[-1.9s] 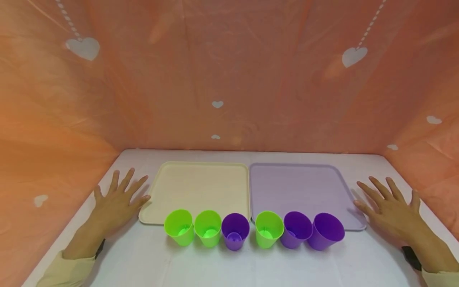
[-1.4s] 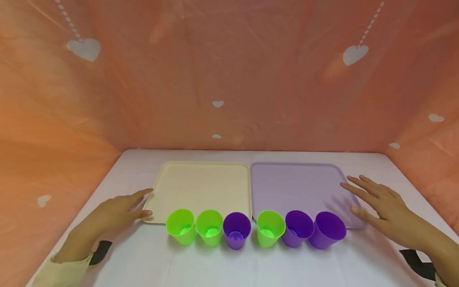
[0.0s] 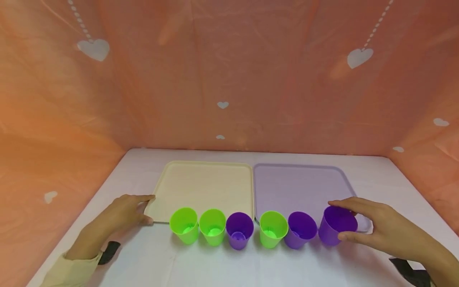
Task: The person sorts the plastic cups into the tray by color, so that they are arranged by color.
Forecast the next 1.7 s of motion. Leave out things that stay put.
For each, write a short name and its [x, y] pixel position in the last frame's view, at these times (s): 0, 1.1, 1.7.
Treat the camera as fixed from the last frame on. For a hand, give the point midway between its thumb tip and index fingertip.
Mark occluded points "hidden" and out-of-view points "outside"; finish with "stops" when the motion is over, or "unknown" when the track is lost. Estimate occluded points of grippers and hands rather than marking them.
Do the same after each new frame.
purple plastic cup: [337, 225] [296, 190] [260, 192]
right hand: [332, 221] [289, 185] [253, 188]

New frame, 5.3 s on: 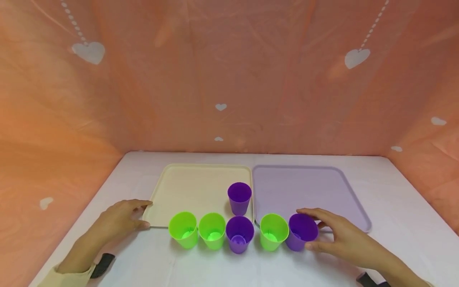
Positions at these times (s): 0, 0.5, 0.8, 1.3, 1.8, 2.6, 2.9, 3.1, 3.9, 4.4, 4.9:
purple plastic cup: [302, 231] [306, 216] [311, 201] [297, 200] [265, 193] [220, 189] [211, 190] [212, 193] [213, 193] [211, 197] [211, 197]
right hand: [299, 229] [302, 213] [308, 198] [293, 197] [260, 190] [216, 186] [207, 188] [207, 190] [209, 191] [207, 197] [207, 196]

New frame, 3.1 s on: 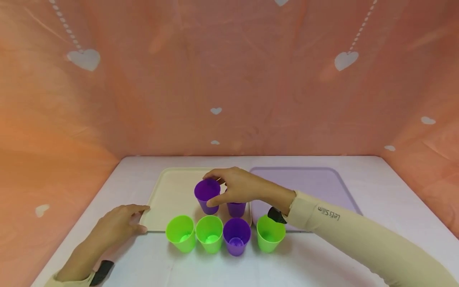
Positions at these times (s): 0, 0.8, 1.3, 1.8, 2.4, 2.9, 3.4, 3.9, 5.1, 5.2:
right hand: [203, 192] [205, 193] [203, 199] [204, 198] [210, 196] [229, 230] stops

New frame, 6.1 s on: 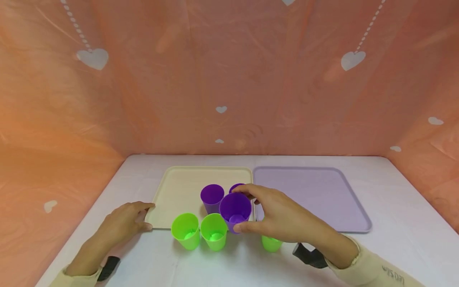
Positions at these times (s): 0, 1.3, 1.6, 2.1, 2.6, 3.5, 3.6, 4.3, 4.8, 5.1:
purple plastic cup: [235, 212] [200, 189] [192, 188] [185, 189] [185, 195] stops
right hand: [230, 211] [196, 187] [187, 184] [180, 187] [181, 193] [192, 184] [201, 181] [324, 186] [360, 198] [360, 208]

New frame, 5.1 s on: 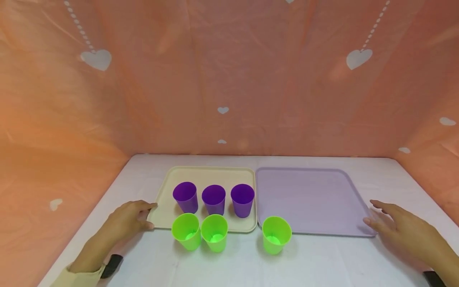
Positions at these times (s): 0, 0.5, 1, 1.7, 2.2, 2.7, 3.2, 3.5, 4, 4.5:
green plastic cup: [186, 231] [186, 231] [186, 231] [186, 232] [182, 229] [169, 220] [165, 217] [164, 218] [183, 204] [219, 193]
left hand: [153, 217] [152, 214] [171, 223] [187, 228] [181, 226] [169, 217] [164, 215] [163, 211] [183, 199] [219, 190]
right hand: [367, 211] [363, 219] stops

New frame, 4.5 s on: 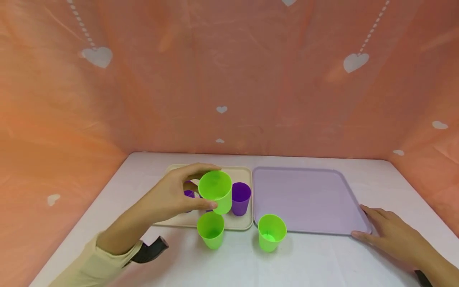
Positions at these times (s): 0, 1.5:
green plastic cup: [216, 191] [270, 190]
left hand: [216, 188] [269, 189]

